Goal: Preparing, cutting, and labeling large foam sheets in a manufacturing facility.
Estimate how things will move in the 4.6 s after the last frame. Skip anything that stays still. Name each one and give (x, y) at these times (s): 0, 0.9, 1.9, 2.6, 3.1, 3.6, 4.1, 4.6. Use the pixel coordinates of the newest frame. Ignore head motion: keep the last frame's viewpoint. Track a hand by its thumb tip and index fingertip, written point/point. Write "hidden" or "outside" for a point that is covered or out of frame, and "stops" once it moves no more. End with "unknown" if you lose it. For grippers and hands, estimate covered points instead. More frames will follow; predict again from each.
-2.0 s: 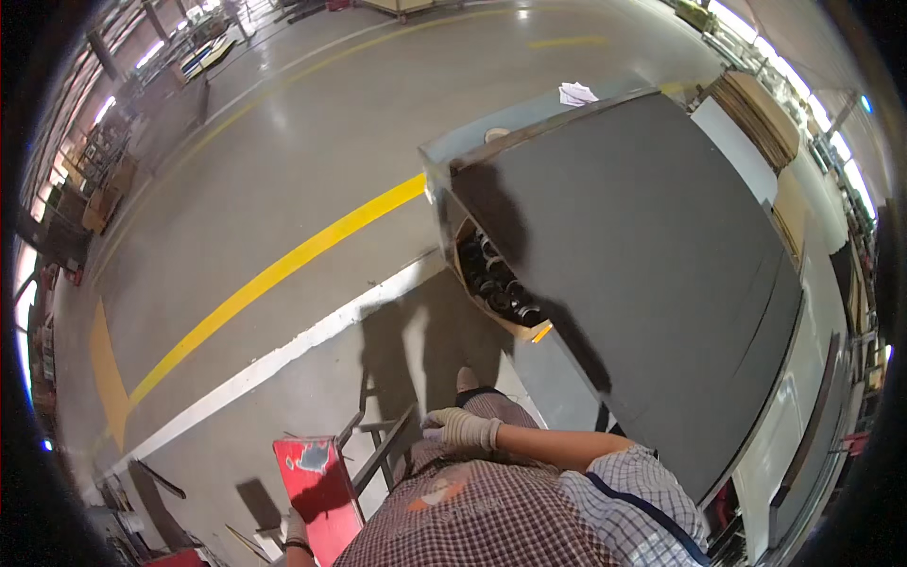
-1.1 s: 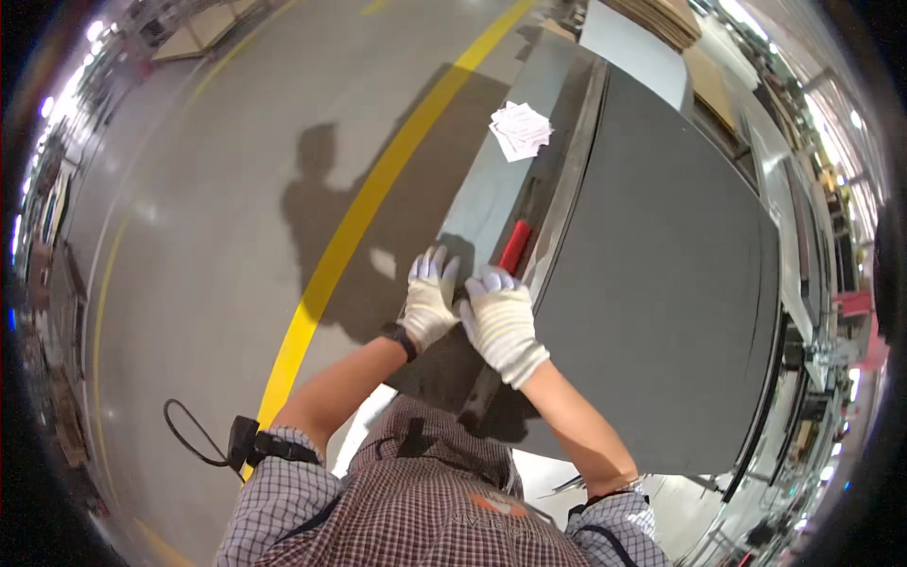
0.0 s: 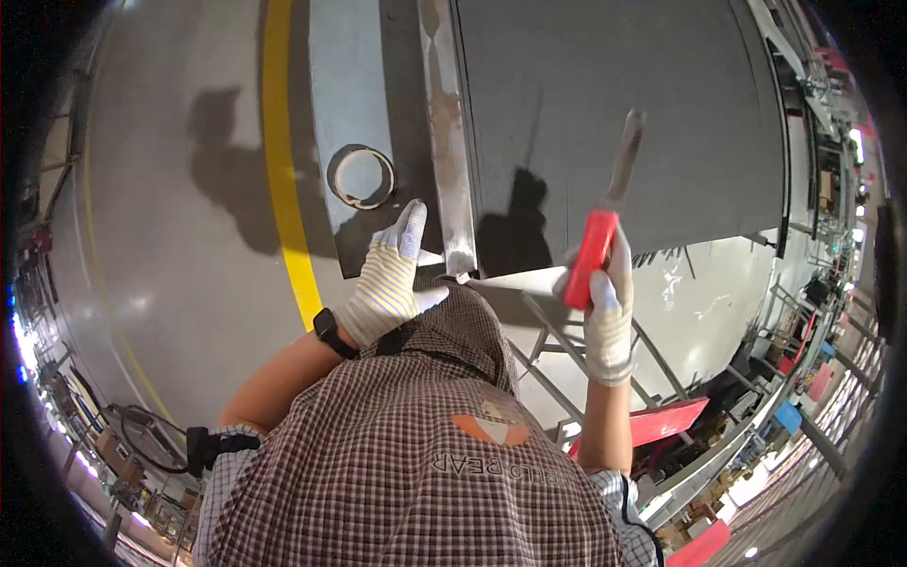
red-handled knife: (607, 215) (605, 165) (593, 166) stops
long metal bar: (444, 92) outside stops
left hand: (439, 287)/(422, 205) (456, 225)/(438, 205) (489, 131)/(469, 143) (479, 51)/(455, 64) (464, 15)/(452, 34) outside outside outside
right hand: (596, 268)/(607, 218) (599, 207)/(620, 169) (468, 239)/(511, 179) (469, 237)/(511, 178) (466, 241)/(506, 184) (468, 244)/(510, 193) (473, 257)/(513, 203) (467, 257)/(508, 202)

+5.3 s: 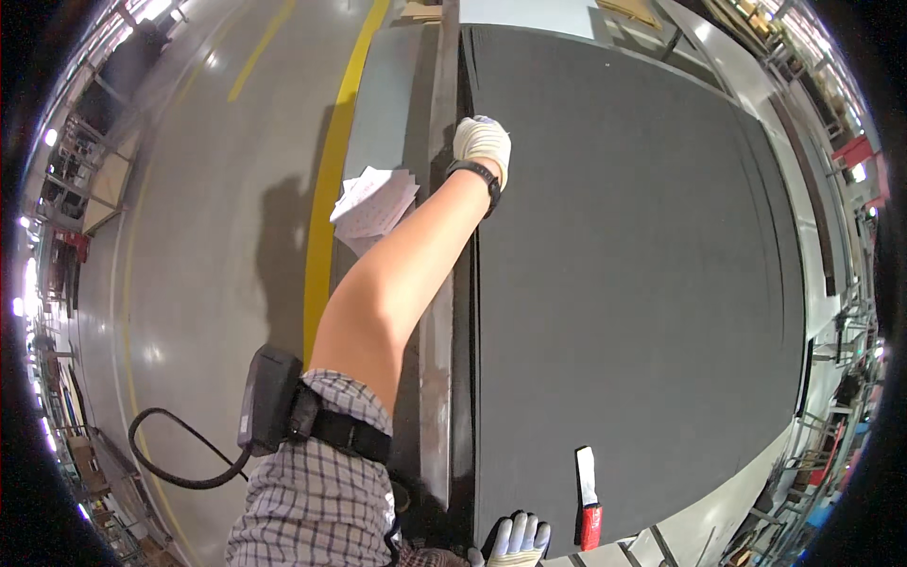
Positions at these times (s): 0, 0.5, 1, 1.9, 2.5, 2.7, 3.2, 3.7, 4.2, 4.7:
left hand: (499, 141)/(490, 144) (481, 169)/(479, 165) (482, 439)/(477, 416) (490, 369)/(507, 367) (475, 329)/(470, 317) (491, 292)/(473, 281) (488, 221)/(475, 220) (494, 178)/(488, 177) (464, 130)/(459, 131) (468, 122)/(465, 121)

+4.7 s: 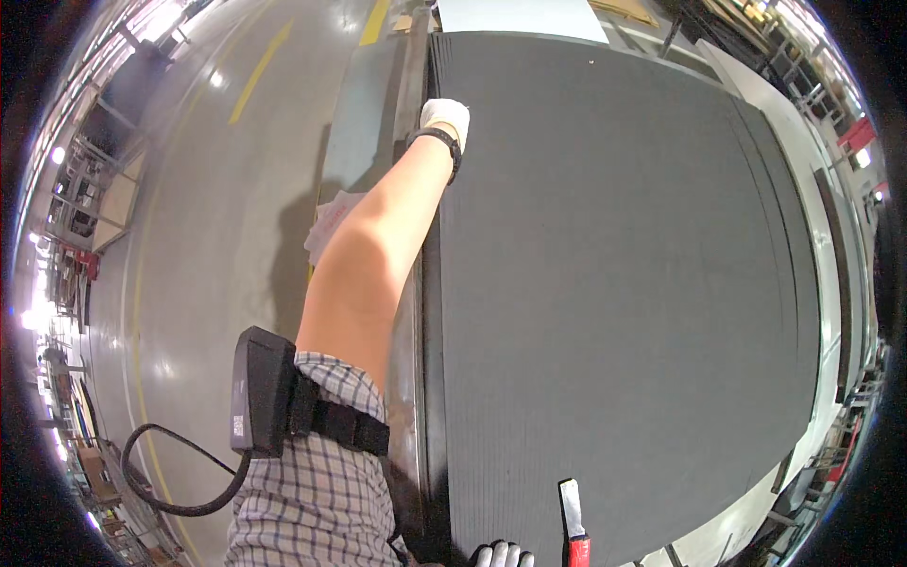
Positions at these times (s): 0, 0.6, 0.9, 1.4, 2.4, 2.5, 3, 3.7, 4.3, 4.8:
red-handled knife: (575, 532) (575, 532) (575, 532) (596, 495) outside outside outside (477, 557) outside outside
left hand: (450, 128)/(447, 128) (474, 293)/(451, 264) (431, 412)/(408, 371) (468, 526)/(463, 504) (477, 556)/(459, 533) (476, 554)/(463, 530) (482, 514)/(489, 492) (483, 527)/(488, 515) (490, 530)/(510, 503) (490, 534)/(511, 512)
right hand: (477, 563)/(489, 550) (462, 554)/(499, 521) (465, 554)/(502, 523) (592, 517)/(616, 497) outside outside outside outside/(490, 556) outside outside

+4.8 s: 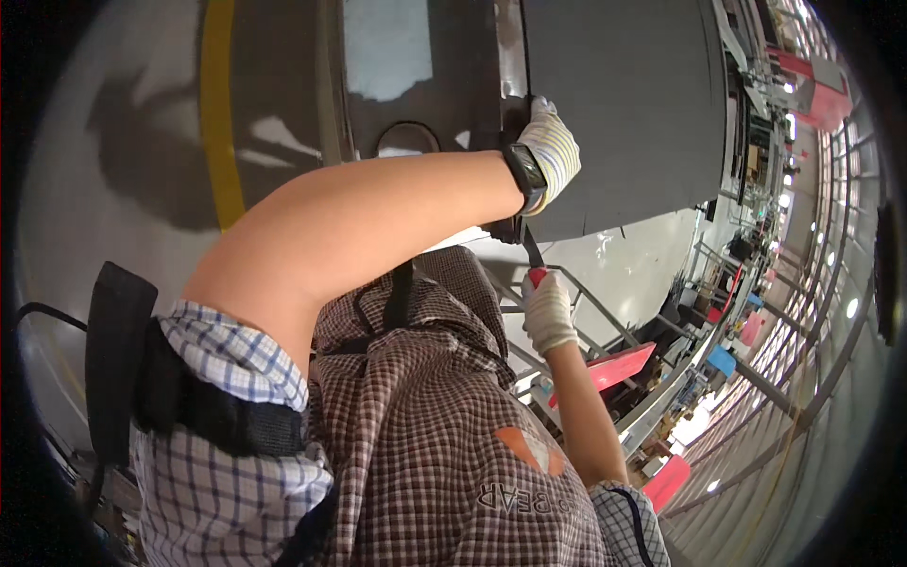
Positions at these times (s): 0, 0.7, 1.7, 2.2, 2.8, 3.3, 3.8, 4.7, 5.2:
red-handled knife: (536, 264) (523, 251) (500, 264) (483, 317) (601, 137) stops
bundle of thin black foam strips: hidden hidden (507, 222) (507, 222) (507, 222) (536, 168) (519, 201) (484, 181) (486, 196)
long stack of dark foam panels: (563, 57) (563, 57) (563, 57) (563, 57) (563, 57) (553, 111) (569, 142) (550, 151) (550, 160)
left hand: (536, 162)/(544, 142) (534, 167)/(544, 144) (520, 189)/(531, 144) (513, 186)/(527, 127) (500, 188)/(477, 185) (492, 175)/(475, 180) (486, 227)/(482, 220) (479, 236)/(471, 234) (474, 267)/(466, 252)
right hand: (518, 283)/(535, 287) (510, 272)/(525, 273) (489, 263)/(499, 271) (477, 317)/(488, 317) (535, 216)/(528, 214) (508, 191)/(482, 190) (513, 246)/(501, 230) (533, 248)/(510, 236) (514, 252)/(495, 249)

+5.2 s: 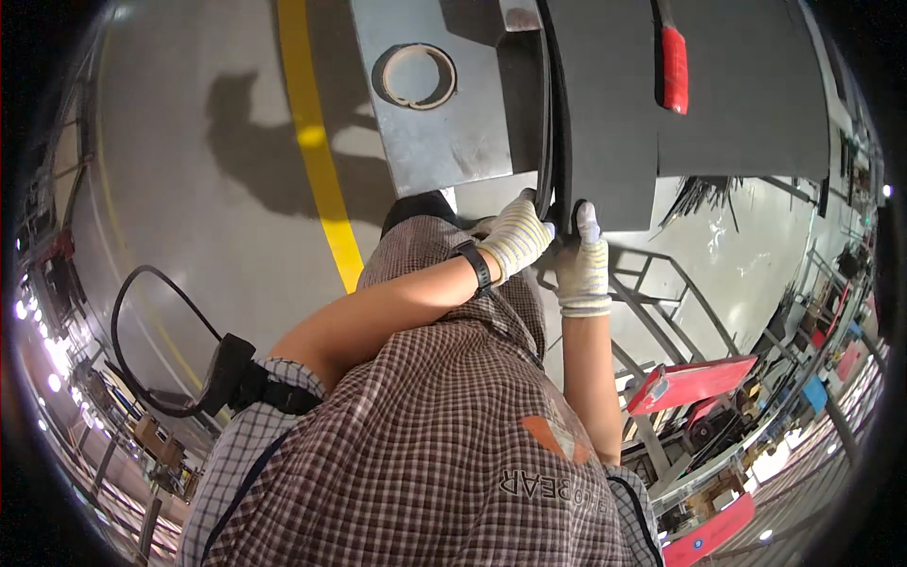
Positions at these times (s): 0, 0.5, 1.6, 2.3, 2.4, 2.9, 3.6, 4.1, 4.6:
red-handled knife: (672, 43) (672, 43) (672, 43) (672, 43) (672, 43) (672, 43) (791, 81) (831, 147) (824, 120)
bundle of thin black foam strips: (547, 135) (535, 157) (489, 231) (563, 364) (601, 344) (775, 254) (768, 278) (800, 193) hidden
long stack of dark foam panels: (607, 71) (609, 61) (609, 61) outside outside outside outside outside hidden
left hand: (542, 228)/(535, 211) (506, 289)/(514, 269) (498, 18)/(463, 8) (543, 139)/(515, 152) (548, 137)/(518, 144) (596, 65)/(547, 66) (767, 49)/(753, 47) (823, 146)/(815, 143) (825, 131)/(820, 127)
right hand: (584, 207)/(566, 205) (498, 216)/(516, 214) (488, 437)/(493, 435) (549, 376)/(545, 379) (585, 352)/(581, 355) (744, 285)/(737, 286) (790, 257)/(789, 258) (786, 191)/(778, 181) (781, 213)/(771, 211)

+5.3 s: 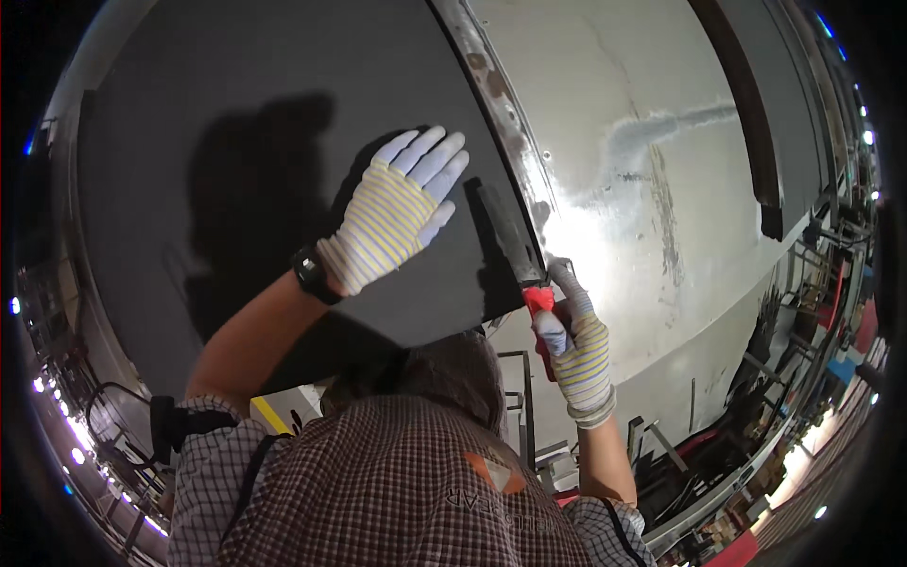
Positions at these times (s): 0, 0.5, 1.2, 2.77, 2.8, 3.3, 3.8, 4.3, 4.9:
red-handled knife: (533, 288) (478, 164) (477, 153) (510, 312) (514, 300) (499, 307) (233, 208) stops
flat dark foam strip: hidden (465, 149) (465, 149) (465, 149) (465, 149) (465, 149) (465, 149) (489, 214) (589, 458)
left hand: (448, 209)/(462, 161) (441, 192)/(447, 152) (443, 195)/(454, 151) (445, 220)/(476, 205) (445, 219)/(477, 206) (436, 209)/(471, 199) (427, 220)/(459, 197) (434, 220)/(467, 197) (427, 228)/(460, 204)
right hand: (529, 322)/(556, 277) (494, 192)/(493, 168) (499, 193)/(503, 160) (499, 322)/(505, 325) (492, 305)/(498, 306) (501, 329)/(499, 331) (453, 327)/(500, 286) (514, 289)/(522, 277) (594, 492)/(592, 498)

